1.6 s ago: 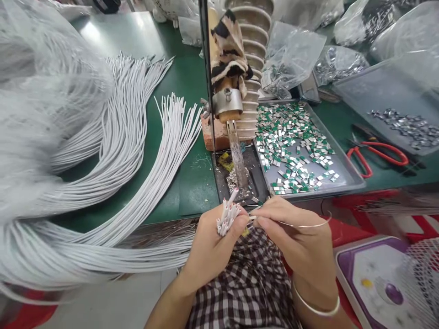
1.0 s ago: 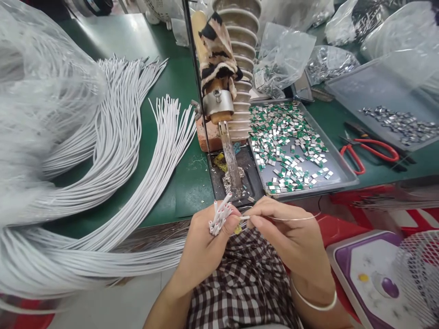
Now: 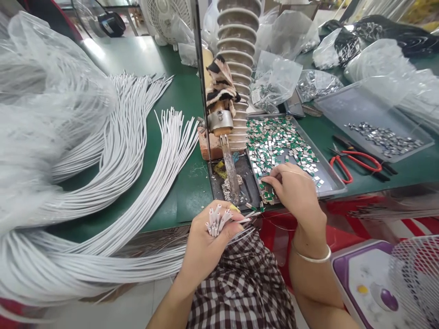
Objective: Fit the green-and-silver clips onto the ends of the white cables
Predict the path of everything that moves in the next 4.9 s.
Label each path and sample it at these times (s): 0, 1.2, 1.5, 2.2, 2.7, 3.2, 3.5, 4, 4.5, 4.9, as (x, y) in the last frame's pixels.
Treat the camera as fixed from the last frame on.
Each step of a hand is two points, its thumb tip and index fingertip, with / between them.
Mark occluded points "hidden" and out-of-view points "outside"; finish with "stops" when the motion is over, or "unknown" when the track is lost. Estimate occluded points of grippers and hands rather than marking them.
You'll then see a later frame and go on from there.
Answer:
bunch of white cables: (218, 221) (216, 215) (216, 213) (213, 214) (213, 212) (213, 211) (217, 212) (212, 210) (207, 210) (218, 212)
thin solder wire: (296, 173) (290, 178) (290, 190) (290, 238) (303, 235) (296, 228) (278, 244) (292, 232) (286, 232) (285, 232)
green-and-silver clip: hidden (270, 174) (246, 204) (244, 206) (245, 206) (243, 205) (242, 202) (242, 203) (240, 205) (246, 207)
left hand: (240, 222)/(242, 222) (232, 213)/(232, 228) (231, 210)/(233, 223) (227, 210)/(229, 224) (226, 210)/(228, 223) (224, 209)/(225, 224) (225, 208)/(230, 221) (226, 208)/(229, 222) (225, 207)/(226, 225) (234, 212)/(236, 218)
right hand: (263, 174)/(269, 182) (277, 174)/(267, 173) (252, 200)/(250, 202) (274, 207)/(266, 194) (261, 200)/(262, 203) (271, 207)/(270, 200) (243, 228)/(244, 237) (256, 208)/(254, 209) (254, 211)/(252, 212) (257, 205)/(249, 209)

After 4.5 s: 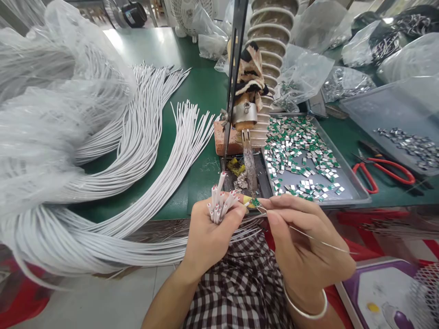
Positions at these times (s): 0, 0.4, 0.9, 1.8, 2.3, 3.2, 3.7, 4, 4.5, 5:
bunch of white cables: (221, 206) (231, 209) (228, 207) (223, 200) (209, 209) (229, 221) (222, 212) (223, 212) (222, 211) (224, 204)
thin solder wire: (310, 238) (306, 238) (303, 238) (300, 243) (308, 231) (342, 197) (315, 222) (295, 242) (293, 246) (307, 238)
green-and-silver clip: (257, 204) (261, 206) (257, 206) (253, 200) (271, 211) hidden hidden hidden hidden hidden
green-and-silver clip: hidden hidden hidden hidden hidden (296, 189) (275, 203) (255, 204) (256, 206) (259, 201)
left hand: (239, 205)/(240, 223) (247, 210)/(250, 217) (247, 212)/(243, 226) (244, 208)/(233, 221) (233, 206)/(244, 219) (251, 221)/(250, 230) (242, 208)/(246, 210) (244, 207)/(248, 217) (242, 208)/(247, 220) (243, 202)/(249, 213)
right hand: (272, 212)/(272, 212) (274, 205)/(264, 209) (268, 206)/(261, 200) (280, 211)/(276, 208) (291, 212)/(282, 195) (298, 177)/(288, 188) (274, 191)/(275, 196) (258, 208)/(262, 208) (260, 211)/(262, 204) (272, 209)/(270, 202)

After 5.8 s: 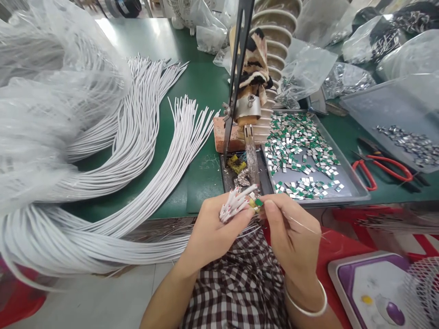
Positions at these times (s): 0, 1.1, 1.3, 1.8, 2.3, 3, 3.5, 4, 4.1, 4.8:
bunch of white cables: (233, 205) (221, 202) (230, 208) (204, 229) (219, 228) (227, 222) (224, 212) (223, 211) (223, 208) (223, 206)
thin solder wire: (302, 225) (309, 230) (302, 221) (274, 270) (301, 249) (319, 180) (303, 215) (300, 230) (318, 232) (310, 237)
green-and-silver clip: (259, 203) (256, 200) (259, 205) (271, 208) hidden hidden hidden hidden hidden hidden
green-and-silver clip: hidden hidden hidden hidden hidden (282, 187) (260, 203) stops
left hand: (249, 207)/(247, 220) (247, 205)/(247, 214) (249, 212)/(250, 221) (215, 214)/(243, 233) (248, 226)/(247, 242) (252, 223)/(250, 226) (247, 206)/(250, 218) (244, 207)/(248, 220) (244, 205)/(247, 220) (243, 202)/(248, 216)
right hand: (266, 203)/(256, 200) (276, 211)/(269, 199) (264, 205)/(262, 198) (228, 242)/(228, 239) (257, 233)/(251, 237) (285, 177)/(287, 186) (264, 206)/(265, 206) (269, 207)/(264, 201) (278, 209)/(273, 198) (270, 210)/(264, 210)

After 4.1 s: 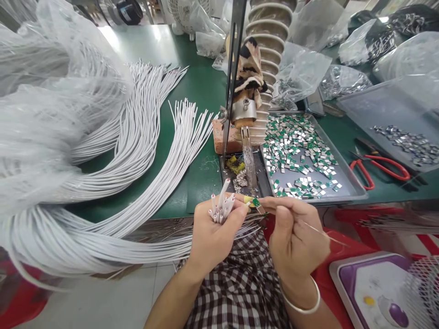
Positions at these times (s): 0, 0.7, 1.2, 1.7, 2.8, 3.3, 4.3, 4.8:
bunch of white cables: (222, 207) (222, 205) (234, 207) (223, 197) (237, 223) (225, 223) (225, 215) (224, 210)
thin solder wire: (314, 229) (305, 234) (298, 218) (301, 233) (300, 228) (298, 230) (324, 164) (305, 208)
green-and-silver clip: (257, 205) (256, 202) (259, 201) (254, 195) hidden hidden hidden hidden
green-and-silver clip: hidden hidden hidden hidden hidden hidden (285, 170) (262, 202)
left hand: (242, 204)/(246, 219) (241, 202)/(246, 215) (249, 208)/(250, 219) (244, 198)/(240, 214) (253, 219)/(264, 233) (248, 219)/(251, 229) (245, 215)/(251, 221) (242, 206)/(247, 217)
right hand: (276, 208)/(271, 197) (267, 208)/(261, 208) (266, 200)/(261, 211) (268, 203)/(262, 201) (260, 223)/(262, 216) (260, 225)/(248, 228) (290, 169)/(286, 171) (267, 200)/(265, 201)

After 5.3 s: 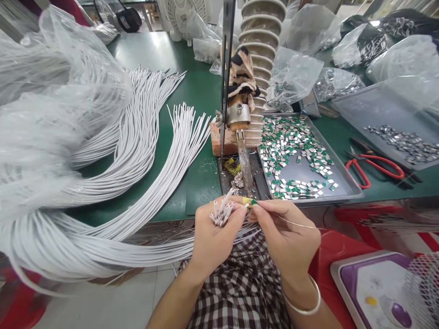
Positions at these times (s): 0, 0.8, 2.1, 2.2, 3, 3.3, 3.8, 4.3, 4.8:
bunch of white cables: (222, 211) (216, 206) (216, 208) (226, 211) (221, 222) (225, 224) (217, 213) (221, 212) (220, 208)
thin solder wire: (294, 223) (293, 224) (295, 220) (293, 217) (285, 225) (286, 214) (288, 211) (289, 208) (303, 215)
green-and-silver clip: hidden hidden hidden hidden hidden hidden (280, 176) (252, 201) (255, 202)
left hand: (241, 206)/(247, 216) (238, 202)/(242, 216) (244, 208)/(244, 218) (246, 212)/(249, 222) (247, 221)/(246, 229) (249, 222)/(249, 228) (239, 207)/(243, 210) (241, 206)/(245, 215) (239, 205)/(243, 214)
right hand: (256, 207)/(255, 206) (260, 209)/(256, 207) (266, 206)/(256, 196) (261, 206)/(256, 198) (257, 223)/(248, 230) (263, 217)/(256, 231) (284, 174)/(280, 177) (258, 200)/(254, 198) (269, 201)/(256, 195)

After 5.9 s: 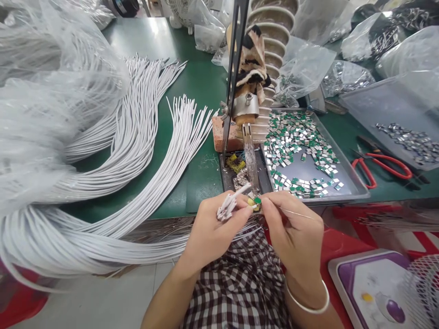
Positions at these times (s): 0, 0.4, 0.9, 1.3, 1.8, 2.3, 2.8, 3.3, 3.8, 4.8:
bunch of white cables: (228, 207) (216, 201) (224, 206) (233, 219) (221, 221) (222, 217) (223, 209) (222, 209) (221, 204) (219, 201)
thin solder wire: (292, 213) (299, 224) (300, 215) (307, 231) (299, 228) (314, 186) (300, 209) (295, 217) (301, 219) (302, 224)
green-and-silver clip: (257, 201) (255, 194) (256, 201) (252, 211) hidden hidden hidden hidden hidden hidden
left hand: (247, 207)/(249, 217) (247, 200)/(246, 209) (247, 209)/(247, 218) (251, 217)/(258, 232) (248, 215)/(245, 230) (249, 216)/(252, 220) (244, 204)/(249, 214) (245, 204)/(249, 213) (244, 199)/(249, 210) (247, 201)/(249, 214)
right hand: (267, 201)/(257, 203) (266, 203)/(262, 198) (268, 202)/(261, 192) (258, 217)/(257, 215) (260, 216)/(252, 222) (286, 178)/(278, 177) (264, 198)/(262, 202) (264, 203)/(258, 197) (267, 203)/(262, 200) (268, 203)/(265, 203)

